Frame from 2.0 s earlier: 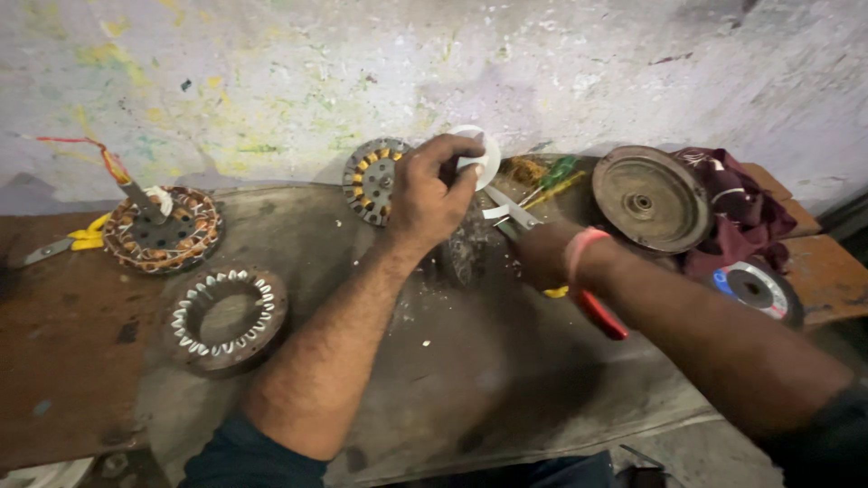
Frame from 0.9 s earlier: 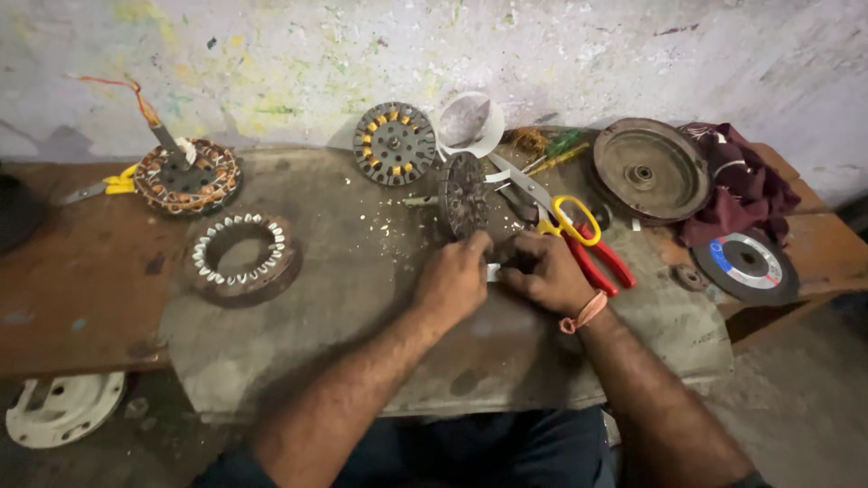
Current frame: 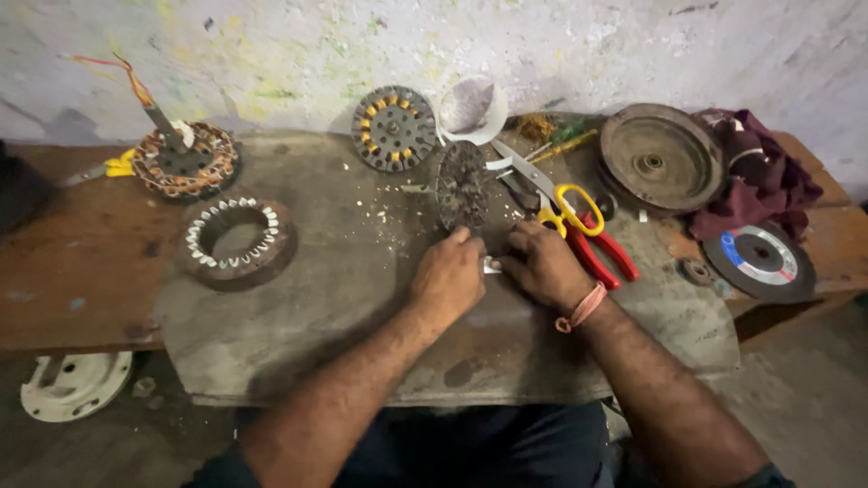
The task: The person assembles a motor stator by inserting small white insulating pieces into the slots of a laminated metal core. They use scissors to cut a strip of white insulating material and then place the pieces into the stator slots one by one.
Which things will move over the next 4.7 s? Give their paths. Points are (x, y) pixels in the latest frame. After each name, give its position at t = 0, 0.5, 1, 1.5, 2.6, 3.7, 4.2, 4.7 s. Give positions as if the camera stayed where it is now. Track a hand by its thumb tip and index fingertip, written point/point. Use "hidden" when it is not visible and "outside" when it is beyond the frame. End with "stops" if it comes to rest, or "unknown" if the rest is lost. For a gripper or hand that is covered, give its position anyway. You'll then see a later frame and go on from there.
yellow-handled large scissors: (552, 199) (552, 199) (552, 199) (552, 199) (541, 169) (604, 262) (590, 269) (590, 266)
left hand: (477, 260)/(478, 259) (479, 256)/(479, 259) (479, 255)/(479, 258) (472, 269)/(483, 260) (478, 270)/(476, 259) (500, 260)/(486, 254) (492, 279)/(483, 273) (497, 278)/(483, 269)
right hand: (502, 264)/(510, 252) (497, 262)/(504, 253) (499, 261)/(503, 251) (505, 264)/(498, 254) (530, 170)/(530, 148) (556, 251)/(550, 242) (515, 256)/(525, 248) (514, 258)/(508, 242)

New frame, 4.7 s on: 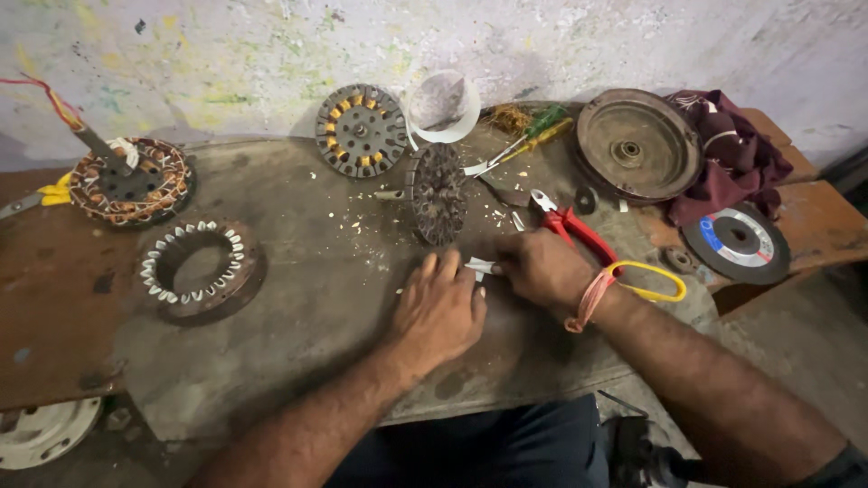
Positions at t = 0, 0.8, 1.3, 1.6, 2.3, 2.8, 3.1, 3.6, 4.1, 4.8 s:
yellow-handled large scissors: (576, 274) (587, 286) (582, 308) (589, 307) (606, 313) (597, 315) (587, 306) (603, 317) (593, 238) (573, 232)
small white insulating paper piece: (479, 270) (470, 269) (471, 274) (473, 274) (477, 273) (478, 269) (474, 268) (474, 270) (478, 268) (441, 220)
left hand: (481, 294)/(466, 283) (486, 302)/(466, 283) (462, 298)/(479, 240) (460, 289)/(473, 236) (453, 289)/(462, 249) (455, 284)/(463, 240) (455, 285)/(460, 237) (449, 280)/(463, 235) (471, 278)/(465, 262) (431, 221)/(427, 213)
right hand: (497, 269)/(489, 251) (499, 291)/(485, 267) (509, 304)/(481, 264) (507, 297)/(478, 263) (509, 314)/(488, 290) (520, 316)/(485, 274) (506, 294)/(474, 261) (519, 319)/(484, 282) (521, 237)/(490, 207) (510, 232)/(503, 212)

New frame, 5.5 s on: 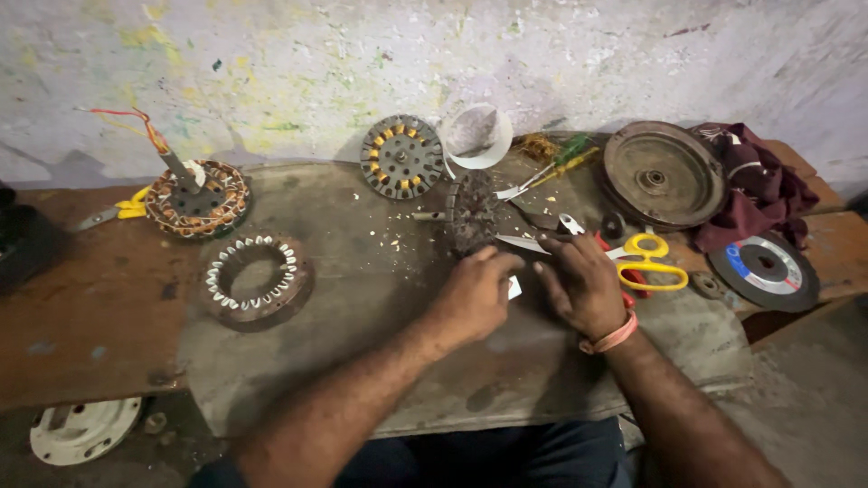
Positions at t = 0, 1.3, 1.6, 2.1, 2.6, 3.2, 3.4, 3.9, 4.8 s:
yellow-handled large scissors: (608, 255) (608, 255) (608, 255) (608, 255) (634, 265) (631, 315) (624, 310) (622, 309) (621, 321)
left hand: (502, 281)/(520, 261) (501, 289)/(504, 258) (499, 293)/(509, 267) (488, 308)/(502, 283) (510, 300)/(500, 271) (509, 305)/(509, 251) (509, 311)/(508, 253) (513, 290)/(508, 271) (532, 318)/(487, 251)
right hand: (538, 269)/(541, 244) (522, 300)/(518, 288) (527, 299)/(516, 291) (548, 306)/(525, 287) (566, 249)/(548, 219) (552, 292)/(547, 276) (538, 290)/(540, 275) (536, 293)/(528, 277) (535, 314)/(521, 281)

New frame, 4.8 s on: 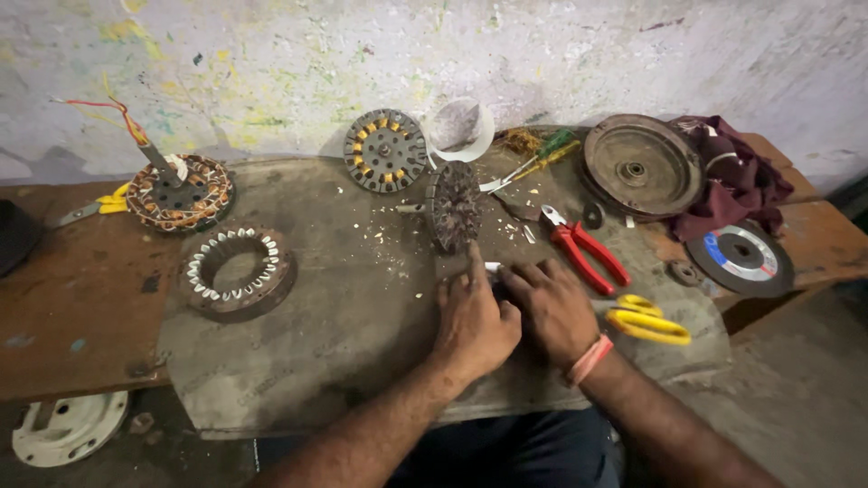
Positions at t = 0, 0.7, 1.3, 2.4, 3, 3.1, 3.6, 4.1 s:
yellow-handled large scissors: (595, 304) (603, 289) (620, 303) (587, 253) stops
small white insulating paper piece: (492, 268) (489, 271) (491, 274) hidden (423, 165) (423, 169) (435, 181) (437, 181)
left hand: (512, 304)/(467, 239) (470, 295)/(481, 240) (474, 301)/(478, 244) (493, 275)/(490, 268) (426, 165)/(427, 150) (421, 169)/(428, 152) (429, 181)/(427, 176) (433, 182)/(428, 184)
right hand: (514, 300)/(500, 269) (532, 299)/(496, 268) (537, 313)/(504, 284) (517, 243)/(517, 235) (520, 243)/(521, 234) stops

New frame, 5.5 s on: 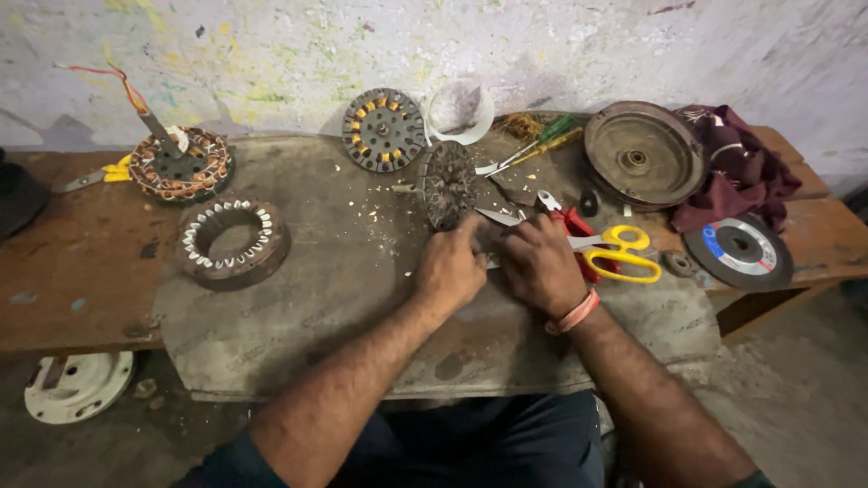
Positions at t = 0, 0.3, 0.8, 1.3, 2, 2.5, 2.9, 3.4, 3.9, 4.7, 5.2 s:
yellow-handled large scissors: (580, 243) (580, 243) (580, 243) (580, 243) (580, 243) (580, 243) (580, 243) (580, 243) (583, 235) (593, 273) (596, 263)
left hand: (485, 257)/(484, 225) (484, 256)/(484, 221) (485, 259)/(487, 220) (478, 254)/(482, 239) (474, 256)/(483, 236) (474, 259)/(484, 236) (475, 261)/(486, 241) (472, 277)/(483, 250) (477, 264)/(481, 246) (495, 256)/(479, 227) (497, 257)/(484, 232)
right hand: (505, 258)/(499, 244) (502, 263)/(493, 249) (504, 265)/(496, 247) (504, 262)/(496, 251) (504, 262)/(495, 252) (509, 264)/(495, 257) (511, 270)/(496, 258) (514, 278)/(497, 261) (522, 260)/(505, 239) (535, 240)/(521, 217) (509, 252)/(514, 238)

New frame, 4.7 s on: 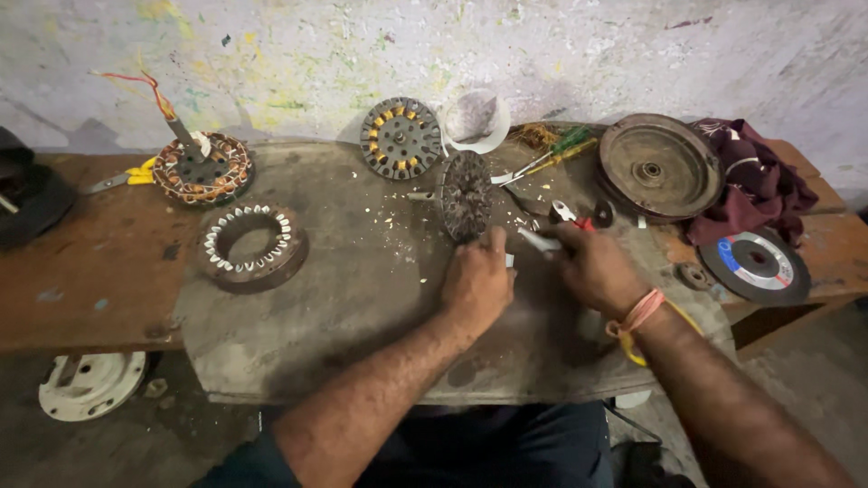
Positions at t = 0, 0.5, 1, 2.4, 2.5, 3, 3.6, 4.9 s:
yellow-handled large scissors: (613, 291) (615, 282) (610, 284) (607, 282) (609, 282) (619, 299) (654, 303) (601, 232)
small white insulating paper piece: (509, 260) (514, 264) (511, 264) hidden hidden (507, 262) (513, 266) (490, 215)
left hand: (513, 271)/(498, 242) (515, 272)/(503, 246) (508, 274)/(502, 250) (489, 287)/(498, 242) (489, 287)/(500, 246) (490, 287)/(497, 256) (500, 279)/(507, 242) (475, 215)/(481, 201)
right hand: (555, 256)/(541, 233) (527, 267)/(532, 254) (523, 261)/(524, 255) (532, 289)/(506, 262) (531, 288)/(503, 262) (534, 303)/(511, 274) (576, 276)/(553, 250) (497, 218)/(500, 216)

